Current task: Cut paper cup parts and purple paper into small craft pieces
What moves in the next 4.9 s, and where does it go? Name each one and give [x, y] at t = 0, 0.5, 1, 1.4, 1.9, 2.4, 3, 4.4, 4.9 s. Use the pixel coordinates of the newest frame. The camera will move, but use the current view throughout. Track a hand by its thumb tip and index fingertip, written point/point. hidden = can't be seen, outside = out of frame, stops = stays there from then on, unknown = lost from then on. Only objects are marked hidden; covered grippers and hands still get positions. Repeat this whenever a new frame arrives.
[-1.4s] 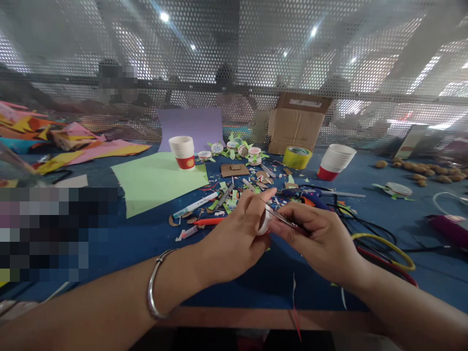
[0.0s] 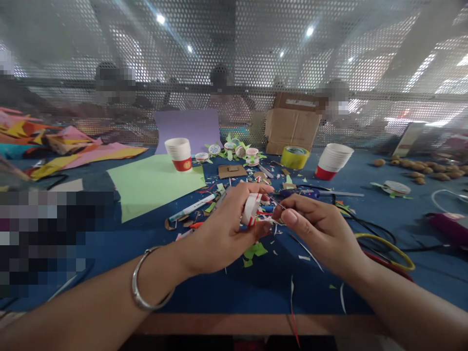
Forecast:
white paper cup base with red stripe: [252, 210] [253, 210] [254, 214] [254, 209] [261, 216] [263, 222] [257, 219] [249, 194] [250, 195]
slim metal craft knife: [282, 206] [281, 206] [281, 203] [288, 199] [284, 205] [286, 205] [284, 206] [270, 207] [269, 212]
left hand: [273, 229]/[271, 193] [269, 227]/[272, 196] [282, 241]/[274, 202] [278, 218]/[278, 198] [280, 240]/[281, 190] [278, 233]/[275, 202] [270, 213]/[255, 209] [258, 216]/[253, 180] [259, 215]/[255, 186]
right hand: [278, 210]/[278, 222] [279, 213]/[280, 226] [281, 211]/[277, 224] [278, 206]/[278, 216] [270, 214]/[270, 215] [270, 221]/[276, 218] [268, 218]/[265, 213] [280, 207]/[276, 224] [273, 213]/[287, 233]

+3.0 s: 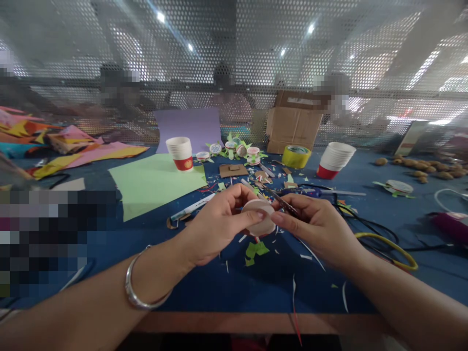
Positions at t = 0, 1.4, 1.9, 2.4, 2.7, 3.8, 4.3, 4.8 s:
white paper cup base with red stripe: [259, 217] [251, 193] [253, 193] [253, 194] [255, 194] [252, 196] [249, 195] [244, 192]
slim metal craft knife: [287, 205] [272, 206] [271, 211] stops
left hand: [272, 211]/[257, 208] [260, 214]/[255, 179] [261, 214]/[257, 185] [262, 215]/[256, 184] [262, 217]/[257, 185] [260, 215]/[262, 187] [255, 208]/[261, 185] [250, 206]/[255, 182]
right hand: [270, 217]/[267, 212] [282, 205]/[278, 223] [275, 212]/[289, 232] [274, 212]/[290, 233] [275, 215]/[289, 235] [277, 216]/[299, 238] [274, 214]/[298, 234] [273, 213]/[296, 233]

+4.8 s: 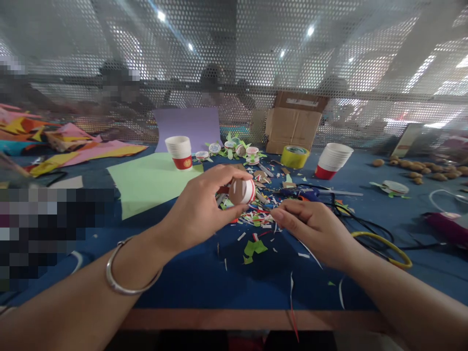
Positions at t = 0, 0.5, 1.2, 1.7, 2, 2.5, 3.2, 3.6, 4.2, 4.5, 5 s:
white paper cup base with red stripe: [243, 191] [251, 197] [251, 199] [247, 196] [242, 202] [253, 212] [253, 223] [249, 227] [236, 228] [247, 225] [241, 195]
slim metal craft knife: [267, 210] [273, 207] [272, 211] [267, 212] [268, 213] [275, 216] [270, 202] [265, 203] [255, 203] [270, 197] [260, 199]
left hand: [249, 204]/[254, 181] [252, 214]/[256, 188] [249, 213]/[258, 193] [245, 207]/[258, 203] [242, 213]/[253, 199] [255, 237]/[263, 203] [264, 205]/[266, 226] [259, 206]/[249, 227] [255, 221]/[245, 238] [264, 218]/[257, 229] [251, 192]/[252, 197]
right hand: [272, 212]/[294, 231] [277, 208]/[291, 231] [275, 212]/[298, 233] [269, 215]/[288, 233] [271, 214]/[292, 234] [280, 213]/[301, 239] [262, 214]/[266, 213] [257, 215]/[262, 221] [251, 222]/[258, 229] [258, 213]/[264, 222] [260, 202]/[263, 212]

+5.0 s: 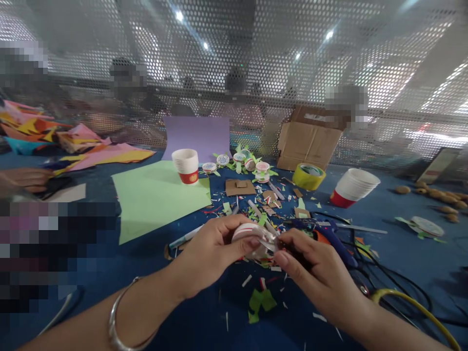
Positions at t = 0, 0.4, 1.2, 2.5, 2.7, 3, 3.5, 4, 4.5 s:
white paper cup base with red stripe: [252, 240] [253, 245] [260, 259] [256, 270] [257, 273] [262, 284] [247, 241] [243, 240] [243, 247]
slim metal craft knife: [274, 243] [271, 254] [276, 259] [277, 252] [277, 254] [279, 254] [275, 245] [275, 247] [273, 251]
left hand: [266, 242]/[265, 241] [269, 257]/[272, 252] [275, 265]/[273, 272] [277, 268]/[278, 278] [278, 269]/[282, 277] [283, 279]/[284, 289] [263, 245]/[258, 242] [254, 243]/[250, 245] [250, 249]/[245, 255]
right hand: [275, 252]/[275, 257] [273, 259]/[278, 265] [277, 265]/[288, 277] [280, 259]/[294, 280] [280, 260]/[289, 280] [280, 253]/[289, 277] [278, 252]/[291, 265] [277, 252]/[292, 273] [278, 256]/[292, 280]

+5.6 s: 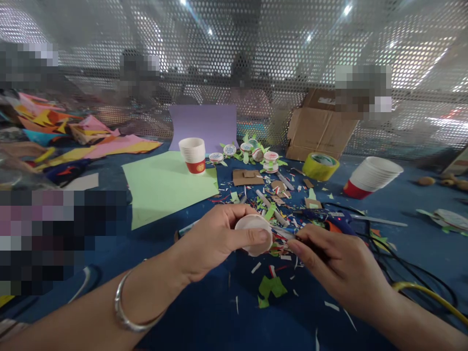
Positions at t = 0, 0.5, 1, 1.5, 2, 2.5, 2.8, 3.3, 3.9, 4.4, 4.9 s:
white paper cup base with red stripe: [253, 234] [257, 239] [266, 250] [261, 241] [263, 236] [277, 241] [280, 242] [280, 240] [264, 223] [251, 205] [266, 234]
white paper cup base: hidden hidden hidden hidden hidden hidden hidden hidden [283, 247] [271, 273] [273, 275]
slim metal craft knife: [285, 234] [285, 237] [286, 242] [294, 219] [293, 221] [297, 230] [308, 231] [307, 228] [306, 233] [287, 246] [295, 231]
left hand: [277, 235]/[266, 232] [284, 242]/[266, 235] [292, 253]/[271, 245] [288, 240]/[272, 235] [282, 236]/[282, 229] [288, 234]/[292, 231] [289, 233]/[291, 229] [299, 260]/[289, 223] [282, 228]/[269, 209] [251, 186]/[261, 198] [278, 217]/[271, 224]
right hand: [291, 243]/[303, 258] [290, 245]/[301, 254] [295, 252]/[305, 259] [298, 233]/[308, 248] [295, 234]/[302, 246] [288, 240]/[291, 245] [292, 238]/[297, 245] [295, 240]/[300, 242] [293, 241]/[299, 250] [280, 261]/[293, 265] [289, 236]/[306, 250]

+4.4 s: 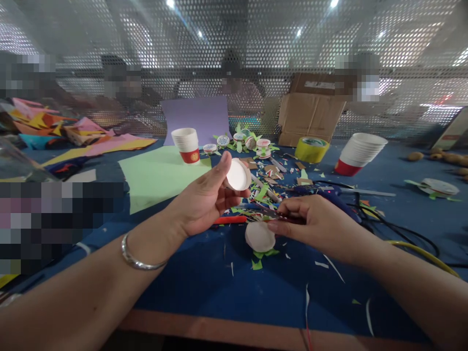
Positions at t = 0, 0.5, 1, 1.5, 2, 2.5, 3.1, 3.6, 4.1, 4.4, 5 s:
white paper cup base with red stripe: [238, 175] [251, 197] [252, 201] [250, 199] [246, 196] [246, 201] [248, 211] [247, 211] [243, 196] [257, 215] [265, 235]
slim metal craft knife: [275, 214] [281, 198] [275, 199] [274, 200] [273, 201] [274, 200] [271, 204] [271, 205] [276, 198] [281, 197] [275, 202]
left hand: [234, 154]/[247, 170] [258, 175]/[257, 191] [267, 182]/[256, 193] [257, 176]/[256, 195] [249, 164]/[255, 194] [259, 175]/[255, 201] [263, 183]/[252, 209] [261, 187]/[249, 209] [252, 171]/[253, 192] [266, 189]/[264, 213] [274, 225]/[272, 233]
right hand: [268, 226]/[282, 231] [274, 200]/[293, 217] [273, 203]/[299, 222] [274, 205]/[303, 223] [276, 206]/[307, 224] [274, 204]/[303, 223] [271, 212]/[294, 228] [273, 209]/[299, 227] [273, 203]/[294, 221] [270, 207]/[279, 212] [267, 217]/[275, 222]

